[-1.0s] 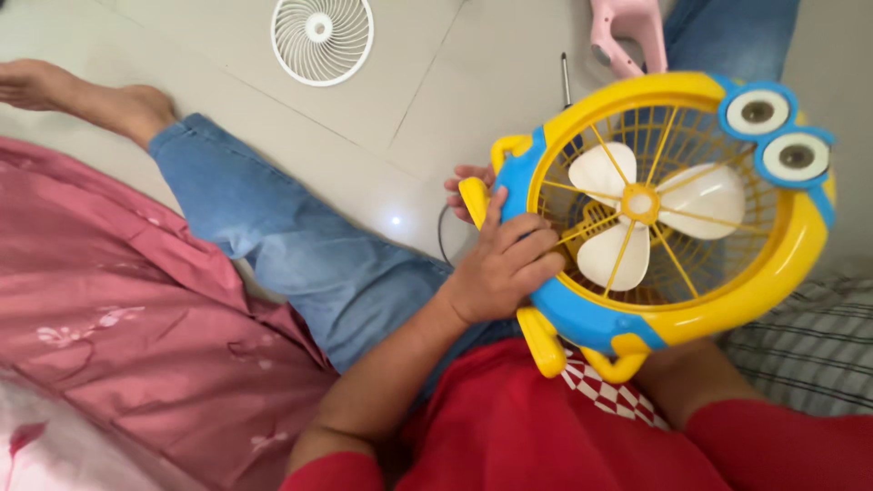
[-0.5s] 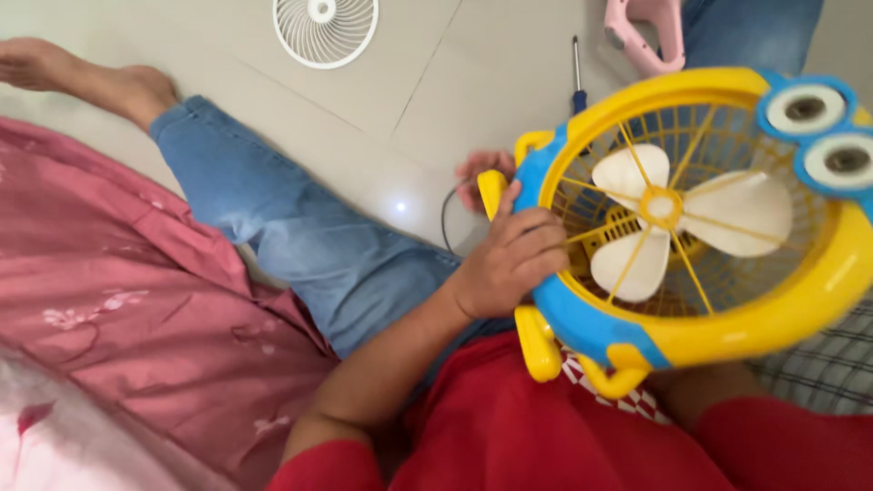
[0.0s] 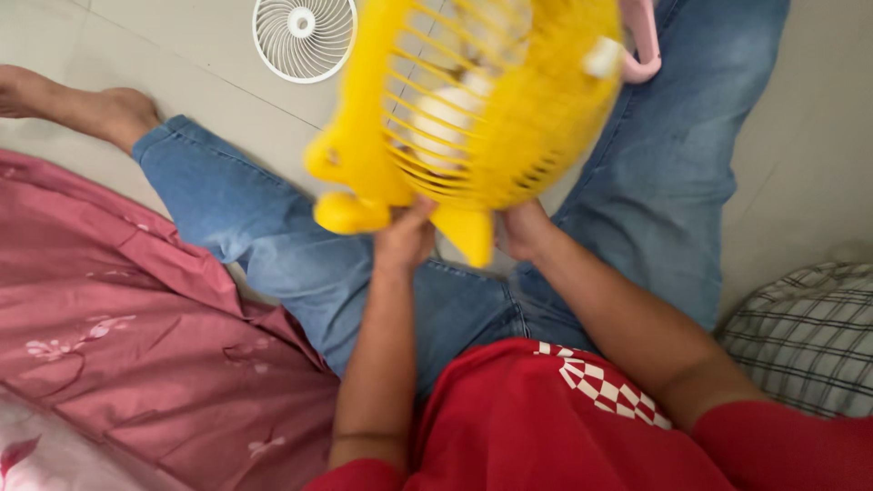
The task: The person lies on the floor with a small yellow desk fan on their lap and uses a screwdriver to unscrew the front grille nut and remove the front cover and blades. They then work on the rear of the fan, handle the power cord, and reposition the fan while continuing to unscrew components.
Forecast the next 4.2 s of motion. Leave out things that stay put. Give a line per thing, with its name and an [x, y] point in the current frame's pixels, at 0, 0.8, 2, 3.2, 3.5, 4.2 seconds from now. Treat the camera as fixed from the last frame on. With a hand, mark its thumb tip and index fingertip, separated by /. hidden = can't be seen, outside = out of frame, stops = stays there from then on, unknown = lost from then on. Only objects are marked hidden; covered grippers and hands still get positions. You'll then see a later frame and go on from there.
yellow cartoon desk fan: [471, 95] [380, 103] [348, 107] [378, 111] stops
blue-handled screwdriver: [558, 97] [558, 97] [491, 202] [479, 202] stops
left hand: [437, 195]/[424, 160] [366, 182]/[387, 160] [358, 175]/[343, 161] [376, 177]/[353, 161] stops
right hand: [491, 178]/[467, 180] [463, 187]/[449, 197] [492, 215]/[496, 199] [492, 199]/[489, 196] [484, 202]/[488, 193] [484, 204]/[490, 187]

